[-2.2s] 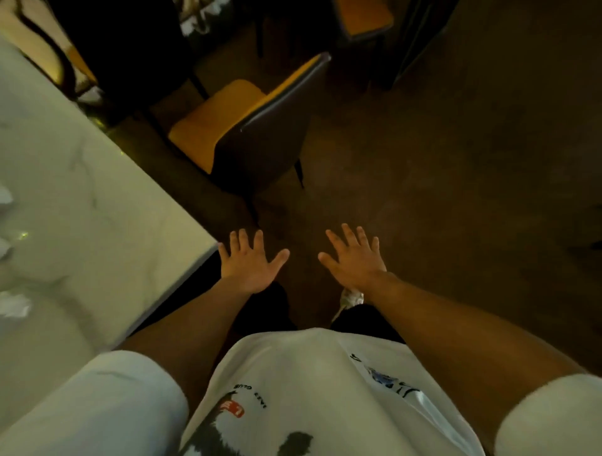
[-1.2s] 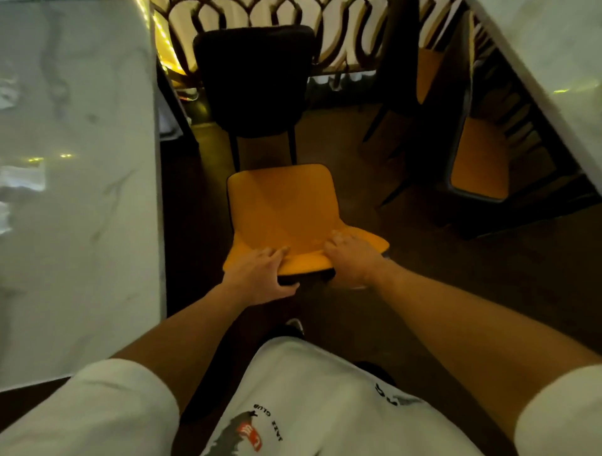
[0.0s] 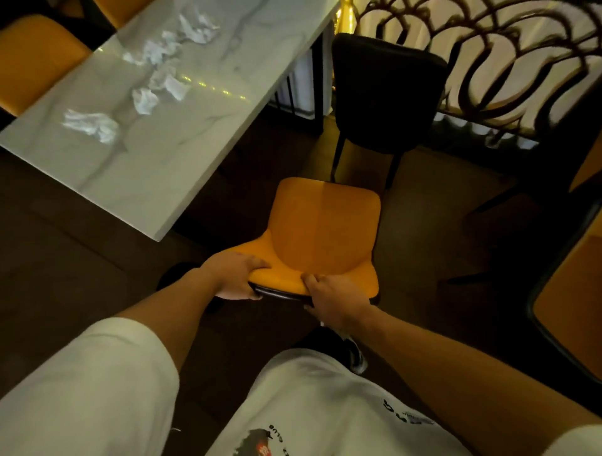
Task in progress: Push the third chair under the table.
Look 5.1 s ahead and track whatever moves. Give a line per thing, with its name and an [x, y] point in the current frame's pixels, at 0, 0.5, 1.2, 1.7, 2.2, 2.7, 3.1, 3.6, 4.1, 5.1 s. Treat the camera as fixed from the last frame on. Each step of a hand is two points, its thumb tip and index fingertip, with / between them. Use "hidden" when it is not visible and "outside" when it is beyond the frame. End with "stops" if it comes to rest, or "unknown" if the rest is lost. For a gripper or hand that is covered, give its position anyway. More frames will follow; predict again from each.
orange chair with black back: [318, 243] [330, 212] [369, 213] [393, 213] [383, 202] [352, 187] [335, 179] [318, 172] [298, 164] [268, 155]
left hand: [263, 293]/[272, 261] [302, 263]/[300, 241] [399, 267]/[377, 255] [444, 260]/[415, 255] [428, 249]/[396, 233] [391, 225]/[361, 212] [370, 213]/[342, 200] [350, 203]/[327, 191] [327, 188]/[304, 184] [278, 163]/[270, 171]
right hand: [302, 299]/[305, 275] [339, 259]/[334, 237] [423, 246]/[400, 230] [460, 225]/[432, 210] [448, 220]/[420, 205] [412, 196]/[389, 190] [391, 186]/[371, 180] [371, 179]/[354, 172] [344, 165]/[330, 159] [293, 148]/[282, 143]

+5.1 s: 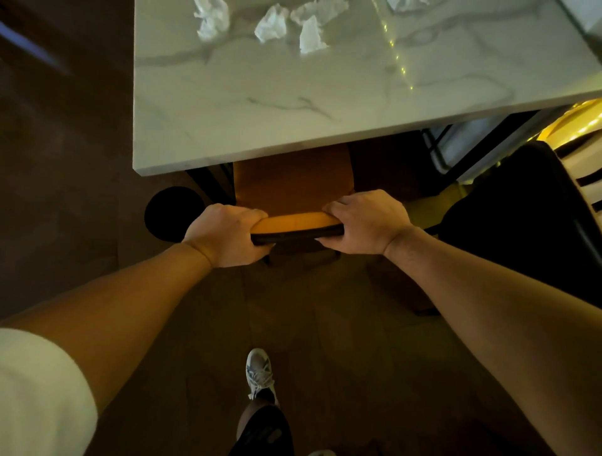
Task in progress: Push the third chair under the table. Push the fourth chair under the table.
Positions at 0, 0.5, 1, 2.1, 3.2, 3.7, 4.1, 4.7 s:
orange chair with black back: [295, 207] [285, 184] [286, 166] [286, 151] [273, 150] [297, 141] [313, 156] [313, 156]
orange chair with black back: [527, 230] [527, 230] [527, 230] [527, 230] [527, 230] [527, 230] [527, 230] [516, 250]
left hand: [275, 238]/[265, 233] [264, 198]/[257, 197] [263, 177]/[257, 174] [266, 161]/[259, 156] [256, 162]/[249, 157] [295, 162]/[286, 133] [470, 167]/[488, 129] [537, 212]/[584, 204]
right hand: [314, 236]/[322, 211] [303, 199]/[312, 181] [303, 175]/[311, 160] [302, 158]/[311, 145] [293, 157]/[303, 139] [335, 155]/[329, 116] [511, 194]/[547, 146] [563, 260]/[588, 254]

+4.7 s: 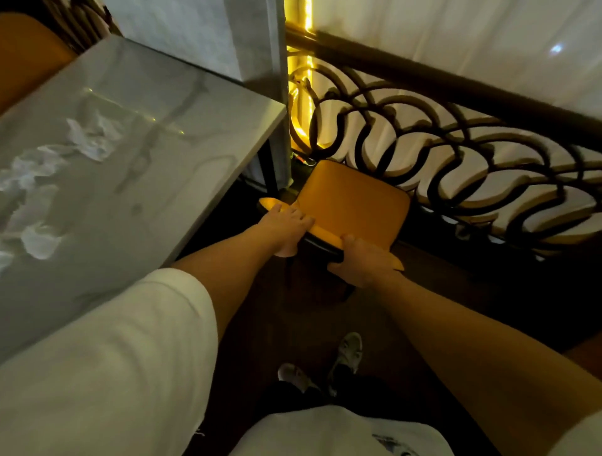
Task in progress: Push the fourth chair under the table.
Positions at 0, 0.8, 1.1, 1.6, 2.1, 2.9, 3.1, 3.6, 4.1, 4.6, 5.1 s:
orange chair with black back: [343, 216] [339, 217] [325, 235] [327, 254] [331, 264] [325, 267] [330, 266] [360, 258] [350, 236] [324, 222] [295, 206]
left hand: [295, 246]/[313, 215] [299, 250]/[315, 237] [294, 280]/[311, 261] [293, 317]/[305, 295] [328, 339]/[326, 315] [346, 341]/[337, 309] [354, 336]/[349, 311] [419, 322]/[391, 293] [409, 277]/[384, 261] [374, 258]/[348, 239] [332, 235]/[309, 213]
right hand: [330, 265]/[340, 243] [335, 267]/[337, 250] [336, 292]/[333, 266] [339, 319]/[336, 300] [369, 319]/[364, 306] [371, 322]/[354, 302] [379, 316]/[363, 299] [428, 279]/[398, 271] [418, 241]/[388, 237] [382, 229]/[353, 221] [344, 211]/[323, 204]

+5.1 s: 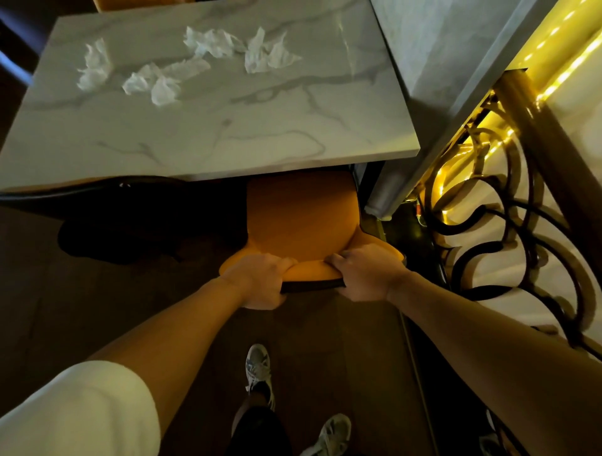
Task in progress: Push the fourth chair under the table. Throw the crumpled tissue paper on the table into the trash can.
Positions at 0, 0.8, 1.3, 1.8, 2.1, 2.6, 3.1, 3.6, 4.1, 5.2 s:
orange chair with black back: [306, 233] [305, 222] [307, 215] [308, 207] [307, 202] [310, 198] [317, 201] [313, 196] [311, 186] [311, 186]
left hand: [292, 287]/[301, 250] [288, 243]/[296, 212] [286, 210]/[296, 186] [285, 190]/[294, 169] [284, 183]/[293, 164] [283, 179]/[291, 165] [281, 182]/[289, 166] [279, 189]/[273, 157] [248, 283]/[212, 260] outside
right hand: [327, 282]/[323, 257] [320, 234]/[321, 222] [316, 202]/[312, 187] [315, 184]/[312, 172] [315, 176]/[313, 164] [315, 171]/[314, 159] [316, 176]/[312, 155] [318, 183]/[320, 147] [274, 250]/[272, 211] outside

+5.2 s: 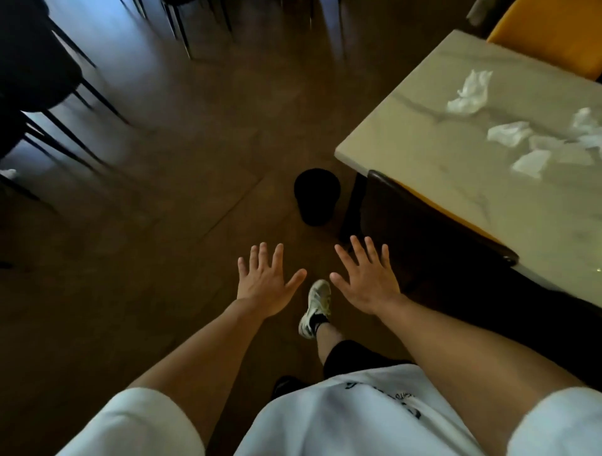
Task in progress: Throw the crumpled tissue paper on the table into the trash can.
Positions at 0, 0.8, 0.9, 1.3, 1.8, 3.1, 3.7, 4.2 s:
crumpled white tissues: [471, 92] [471, 92] [471, 92] [471, 92] [471, 92] [471, 92] [479, 90] [497, 94]
left hand: [303, 269]/[278, 242] [259, 111]/[247, 103] [256, 96]/[246, 88] [257, 49]/[258, 47] [312, 13]/[314, 10] [433, 56]/[448, 64] [459, 76]/[470, 89] [502, 80]/[513, 93]
right hand: [333, 270]/[340, 242] [284, 112]/[296, 105] [285, 101]/[298, 95] [284, 60]/[301, 61] [342, 21]/[357, 27] [430, 84]/[431, 95] [452, 100]/[468, 103] [501, 111]/[522, 120]

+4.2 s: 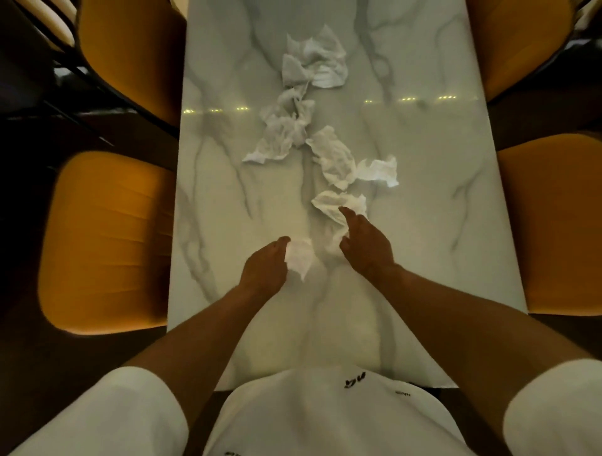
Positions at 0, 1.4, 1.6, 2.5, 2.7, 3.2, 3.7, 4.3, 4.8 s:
crumpled white tissues: [297, 256] [273, 189] [274, 184] [252, 159] [255, 134] [296, 116] [288, 103] [304, 78] [311, 178]
crumpled white tissues: [337, 207] [296, 157] [303, 168] [281, 144] [280, 161] [329, 105] [321, 118] [335, 127] [334, 208]
left hand: [281, 262]/[285, 239] [264, 184]/[265, 172] [257, 187]/[257, 183] [240, 154]/[234, 131] [241, 127]/[245, 123] [284, 119]/[285, 123] [273, 98]/[285, 68] [294, 92]/[294, 87] [297, 195]/[299, 192]
right hand: [346, 235]/[344, 207] [300, 154]/[305, 129] [309, 164]/[309, 152] [283, 154]/[282, 122] [283, 151]/[283, 137] [329, 108]/[339, 101] [323, 116]/[328, 94] [340, 125]/[350, 118] [338, 210]/[349, 202]

